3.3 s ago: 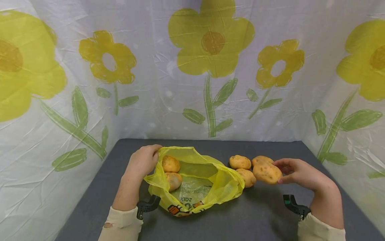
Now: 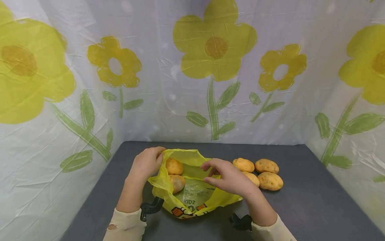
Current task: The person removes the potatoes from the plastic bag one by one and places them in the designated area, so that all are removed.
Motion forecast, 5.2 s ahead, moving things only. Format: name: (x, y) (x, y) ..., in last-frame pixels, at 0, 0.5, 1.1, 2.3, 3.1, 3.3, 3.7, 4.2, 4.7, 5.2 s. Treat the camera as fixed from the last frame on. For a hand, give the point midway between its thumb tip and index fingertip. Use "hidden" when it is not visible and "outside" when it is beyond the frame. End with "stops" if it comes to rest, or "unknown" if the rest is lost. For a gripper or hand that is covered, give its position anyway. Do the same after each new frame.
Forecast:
yellow potato with a grey patch: (176, 183) (176, 183) (175, 183) (180, 179) (204, 171) (213, 170) (231, 166) (245, 168) (259, 175) (253, 189)
right hand: (198, 174) (179, 182) (176, 180) (182, 178) (208, 168) (216, 167) (234, 166) (248, 170) (261, 176) (259, 191)

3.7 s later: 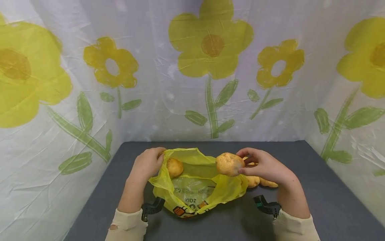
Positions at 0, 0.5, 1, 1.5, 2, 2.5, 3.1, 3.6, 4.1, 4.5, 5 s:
yellow potato with a grey patch: (230, 164) (245, 166) (258, 172) (253, 187) (252, 190) (248, 194) stops
right hand: (233, 164) (248, 168) (261, 174) (259, 189) (262, 193) (253, 195) (248, 180) (217, 164) (187, 167) (173, 171) (171, 178)

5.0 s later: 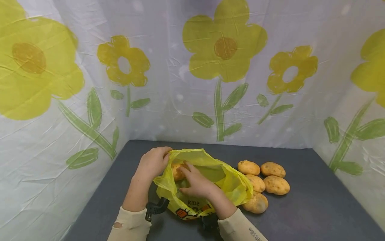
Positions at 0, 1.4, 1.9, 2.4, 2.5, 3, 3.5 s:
round yellow potato: (179, 171) (195, 183) (215, 186) (229, 185) (235, 183) (265, 181) (280, 189)
right hand: (175, 179) (192, 181) (211, 182) (227, 181) (233, 180) (264, 177) (279, 187)

